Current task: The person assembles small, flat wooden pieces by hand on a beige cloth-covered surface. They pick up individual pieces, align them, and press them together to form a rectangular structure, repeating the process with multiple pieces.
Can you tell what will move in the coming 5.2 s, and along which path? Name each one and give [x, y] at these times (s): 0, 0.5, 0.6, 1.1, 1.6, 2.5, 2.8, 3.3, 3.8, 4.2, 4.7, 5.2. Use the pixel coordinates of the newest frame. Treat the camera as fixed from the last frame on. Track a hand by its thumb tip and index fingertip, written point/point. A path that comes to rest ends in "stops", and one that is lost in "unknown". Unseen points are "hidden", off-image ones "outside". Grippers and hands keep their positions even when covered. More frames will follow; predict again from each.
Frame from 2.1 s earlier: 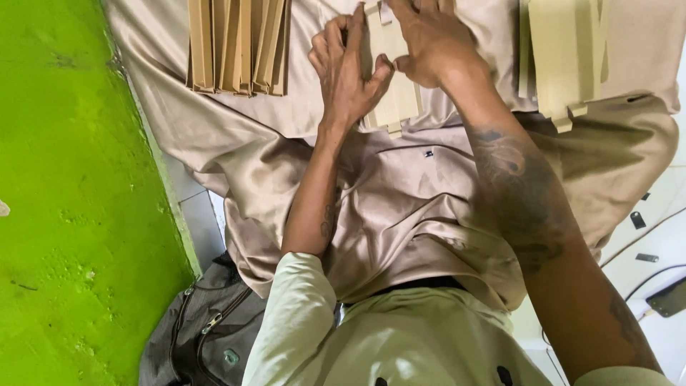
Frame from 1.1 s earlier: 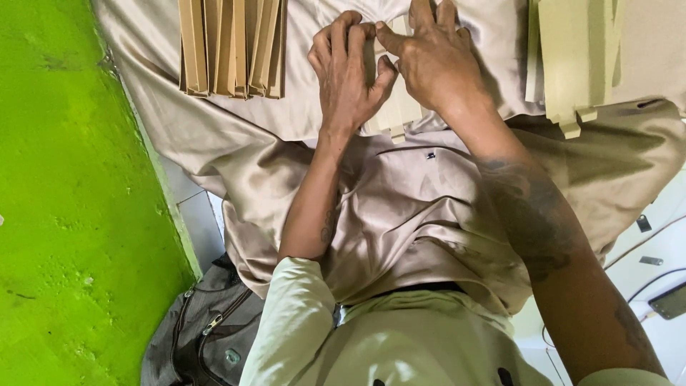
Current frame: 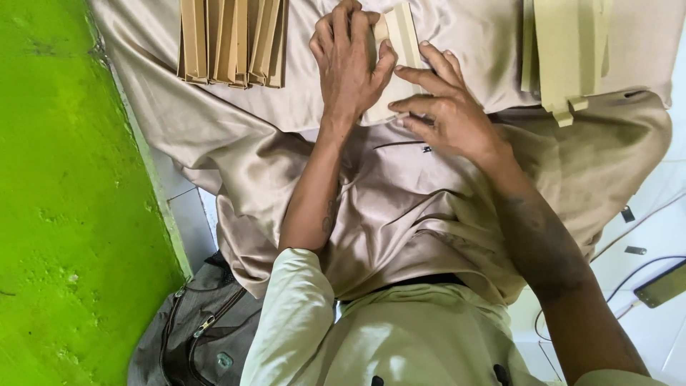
tan cardboard box blank: [392, 66] [389, 64] [394, 60] [417, 58] [419, 57] [421, 53] [418, 48] [423, 46] [421, 57] [423, 56] [423, 59] [419, 62]
left hand: [386, 46]/[373, 22] [377, 31]/[365, 35] [368, 28]/[360, 34] [361, 46]/[359, 52] [355, 83]/[371, 62] [395, 86]/[390, 71] [379, 67]/[382, 67] [382, 53]/[373, 36] [398, 70]/[390, 68] [392, 63]/[379, 75] [397, 81]/[383, 83] [413, 82]/[395, 74]
right hand: [400, 123]/[392, 111] [394, 100]/[403, 76] [408, 92]/[397, 64] [441, 92]/[452, 76] [459, 92]/[466, 67] [435, 79]/[433, 63] [456, 60]/[454, 61] [449, 53]/[468, 42] [462, 54]/[448, 51] [449, 43]/[447, 34] [450, 45]/[455, 45] [439, 80]/[436, 59]

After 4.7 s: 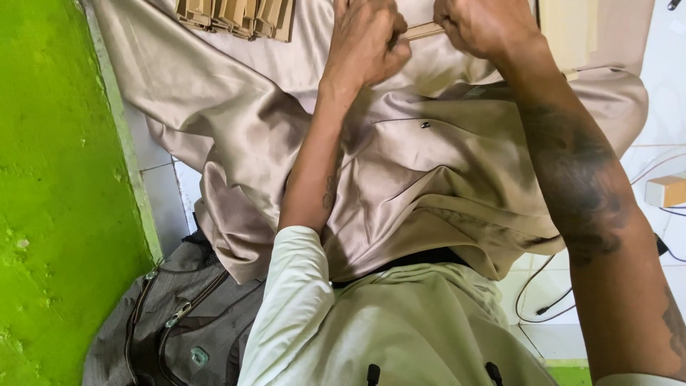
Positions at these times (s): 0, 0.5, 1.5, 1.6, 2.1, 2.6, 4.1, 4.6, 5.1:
tan cardboard box blank: [422, 30] [419, 33] [395, 26] [391, 28] [389, 29] [393, 32] [402, 40] [401, 34] [404, 31]
left hand: [399, 46]/[385, 48] [412, 52]/[394, 44] [430, 30]/[426, 18] [428, 28]/[420, 26] [426, 29]/[423, 22] [428, 31]/[420, 31] [414, 17]/outside [418, 39]/[416, 20] [419, 39]/[421, 19]
right hand: [444, 23]/[449, 23] [437, 53]/[434, 31] [439, 33]/[441, 25] [440, 32]/[443, 17] [441, 31]/[440, 3] [464, 21]/[465, 6] [424, 26]/[424, 10] [437, 44]/[429, 15] [448, 27]/[445, 26]

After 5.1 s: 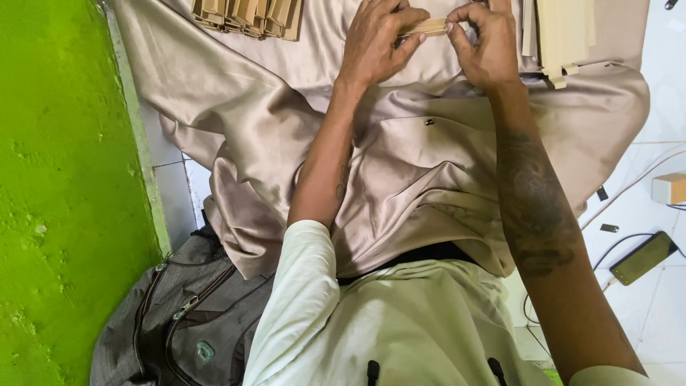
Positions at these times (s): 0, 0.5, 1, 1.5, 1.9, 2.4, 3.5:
left hand: [424, 35]/[426, 16] [423, 30]/[425, 24] [423, 34]/[423, 28] [424, 34]/[425, 26] [424, 37]/[424, 25] [427, 39]/[417, 20] [317, 3]/[310, 8]
right hand: [452, 24]/[449, 23] [456, 44]/[446, 15] [457, 17]/[453, 21] [442, 11]/outside [438, 21]/[452, 0] [448, 26]/[456, 13] [426, 28]/[437, 3]

